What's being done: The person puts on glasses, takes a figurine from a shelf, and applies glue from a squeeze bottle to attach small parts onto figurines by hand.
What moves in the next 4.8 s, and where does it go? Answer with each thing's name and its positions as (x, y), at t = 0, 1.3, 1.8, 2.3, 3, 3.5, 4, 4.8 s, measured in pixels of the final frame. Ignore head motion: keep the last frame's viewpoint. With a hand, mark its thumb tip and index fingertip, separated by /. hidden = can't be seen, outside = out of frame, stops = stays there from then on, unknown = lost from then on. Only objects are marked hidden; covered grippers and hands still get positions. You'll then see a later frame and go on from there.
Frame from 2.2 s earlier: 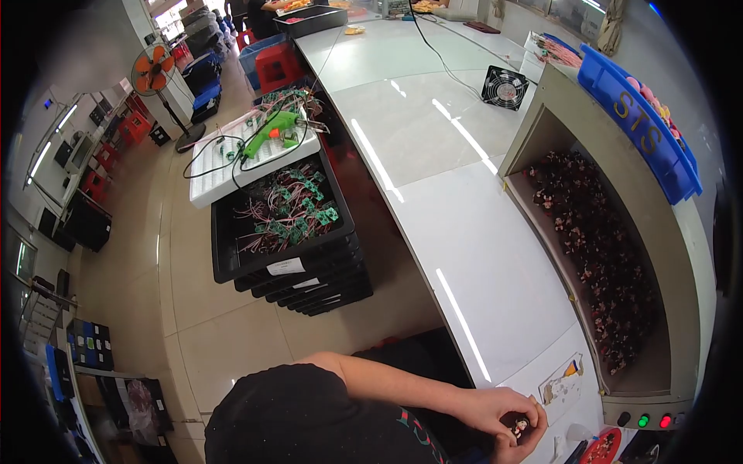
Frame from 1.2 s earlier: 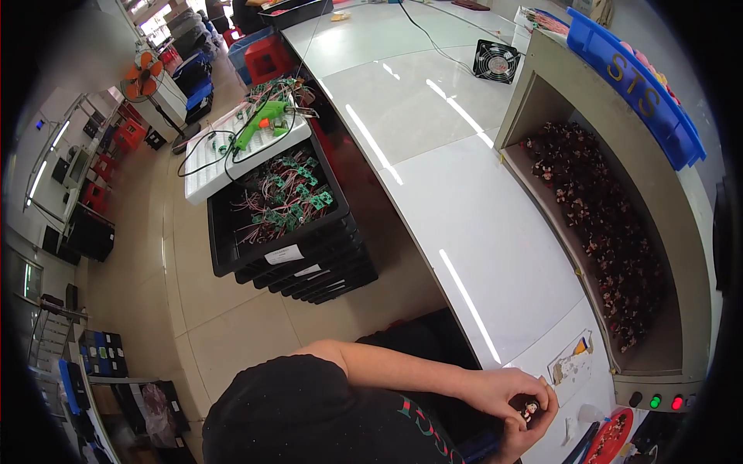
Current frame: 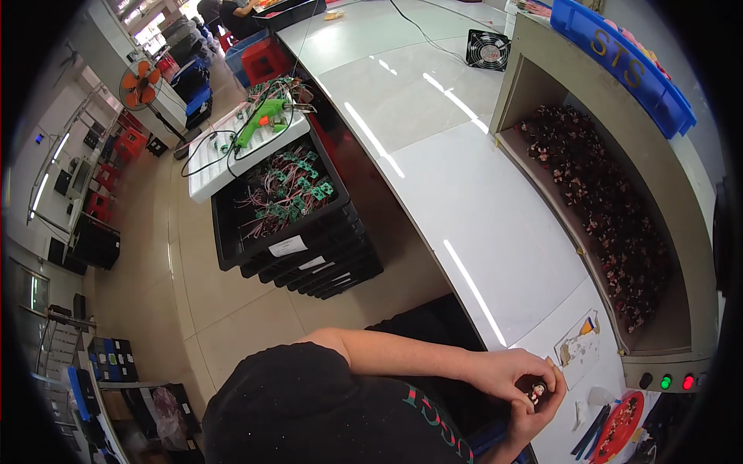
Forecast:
small brown monkey figurine: (537, 392) (536, 391) (537, 389) (535, 377) (536, 381) (540, 376) (541, 369) (539, 377)
left hand: (525, 408)/(544, 390) (524, 406)/(547, 387) (520, 404)/(546, 382) (533, 396)/(552, 372) (538, 393)/(544, 369) (534, 391)/(546, 364) (536, 385)/(550, 359) (534, 391)/(544, 366)
right hand: (515, 403)/(557, 367) (505, 399)/(553, 367) (504, 402)/(558, 368) (525, 385)/(549, 381) (528, 381)/(546, 377) (530, 380)/(551, 377) (535, 384)/(553, 374) (528, 380)/(552, 376)

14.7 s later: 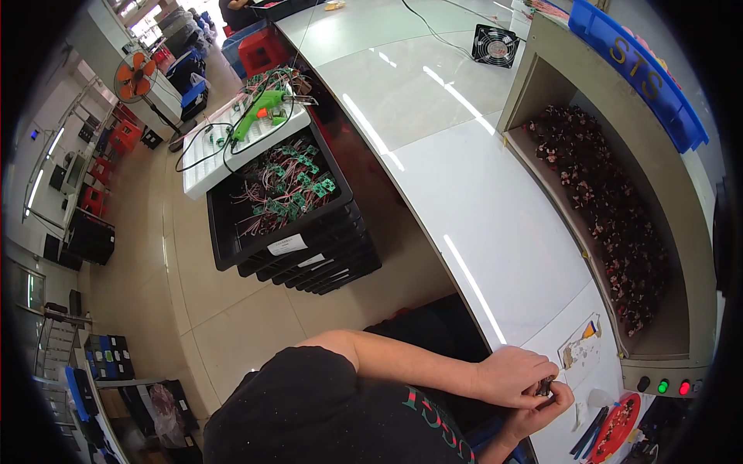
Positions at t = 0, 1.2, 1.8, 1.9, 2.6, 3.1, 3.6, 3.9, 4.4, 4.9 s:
glue squeeze bottle with blue tip: (599, 399) (599, 399) (599, 399) (599, 399) (601, 399) (586, 432) (566, 430) stops
left hand: (539, 401)/(547, 375) (541, 396)/(552, 374) (540, 388)/(552, 372) (540, 389)/(552, 372) (549, 393)/(561, 378) (544, 398)/(558, 385) stops
right hand: (535, 381)/(551, 387) (534, 382)/(559, 384) (535, 380)/(559, 383) (535, 380)/(559, 382) (594, 400)/(609, 397) (571, 433)/(588, 425) (548, 435)/(566, 428) (545, 430)/(564, 423) stops

